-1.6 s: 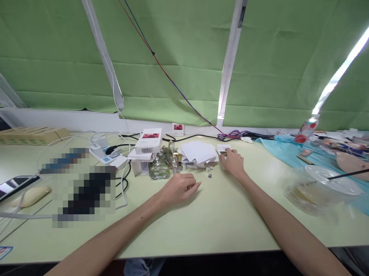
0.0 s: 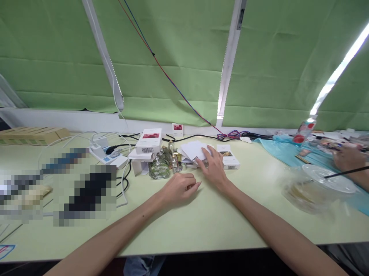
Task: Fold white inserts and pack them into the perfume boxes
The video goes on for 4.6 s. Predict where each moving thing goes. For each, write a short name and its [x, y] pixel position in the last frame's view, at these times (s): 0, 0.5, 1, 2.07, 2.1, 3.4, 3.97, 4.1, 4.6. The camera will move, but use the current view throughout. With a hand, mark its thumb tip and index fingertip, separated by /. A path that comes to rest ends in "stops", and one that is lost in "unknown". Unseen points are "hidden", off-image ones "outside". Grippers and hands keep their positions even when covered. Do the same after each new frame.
flat white cardboard inserts: [195, 150] [210, 142] [218, 146] [219, 149] [219, 149] [224, 153] stops
white perfume box with green floral picture: hidden [198, 152] [198, 152] [198, 152] [198, 152] [198, 151] [188, 152] [185, 156] [185, 155]
left hand: [198, 184]/[189, 194] [199, 183]/[189, 194] [199, 183]/[189, 193] [199, 184]/[190, 194] [200, 184]/[189, 194] [199, 181]/[190, 192] [195, 167]/[193, 167] [195, 166]/[192, 162] [192, 166]/[188, 162]
right hand: [198, 159]/[201, 149] [215, 147]/[218, 141] [221, 148]/[222, 146] [222, 150]/[224, 151] [223, 150]/[224, 152] [203, 156]/[205, 149] [206, 157]/[203, 148] [207, 160]/[202, 149] [205, 166]/[196, 156]

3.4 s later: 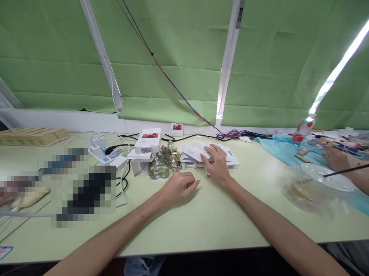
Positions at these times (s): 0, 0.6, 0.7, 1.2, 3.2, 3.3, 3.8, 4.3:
white perfume box with green floral picture: [197, 151] [187, 151] [184, 155] [184, 154] [204, 158] stops
left hand: [198, 181]/[189, 192] [194, 167]/[192, 167] [194, 166]/[191, 162] [191, 166]/[187, 162] [194, 173]/[191, 163] [193, 172]/[191, 165] [199, 183]/[196, 175] [195, 177]/[194, 177]
right hand: [202, 155]/[204, 148] [205, 157]/[202, 147] [206, 159]/[201, 149] [204, 165]/[195, 156] [211, 148]/[202, 149] [212, 148]/[201, 149] [213, 146]/[196, 151] [216, 146]/[199, 150]

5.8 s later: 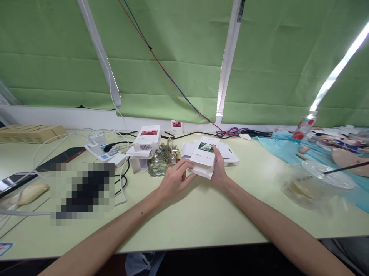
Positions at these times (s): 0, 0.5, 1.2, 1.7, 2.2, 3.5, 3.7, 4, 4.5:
left hand: [195, 173]/[193, 172] [195, 174]/[190, 175] [196, 177]/[195, 175] [199, 178]/[199, 177] [200, 178]/[199, 181] [197, 179]/[202, 180] [198, 177]/[201, 179] [198, 176]/[200, 176] [197, 174]/[197, 175]

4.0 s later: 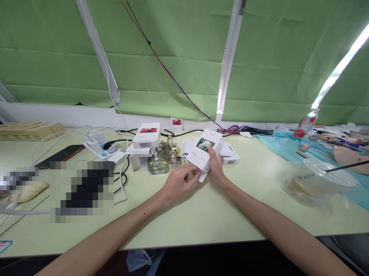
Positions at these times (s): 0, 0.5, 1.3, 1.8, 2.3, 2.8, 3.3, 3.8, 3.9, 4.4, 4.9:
left hand: [199, 174]/[200, 174] [198, 172]/[198, 173] [198, 172]/[193, 170] [198, 171]/[194, 169] [198, 171]/[196, 170] [202, 178]/[199, 168] [200, 173]/[196, 166] [198, 171]/[194, 165] stops
right hand: [208, 145]/[206, 145] [209, 145]/[203, 146] [210, 145]/[206, 142] [209, 145]/[204, 145] [210, 144]/[203, 145] [215, 141]/[202, 145] [213, 142]/[201, 145] [212, 143]/[197, 145] [211, 143]/[197, 145] [210, 144]/[199, 146] [210, 144]/[200, 146]

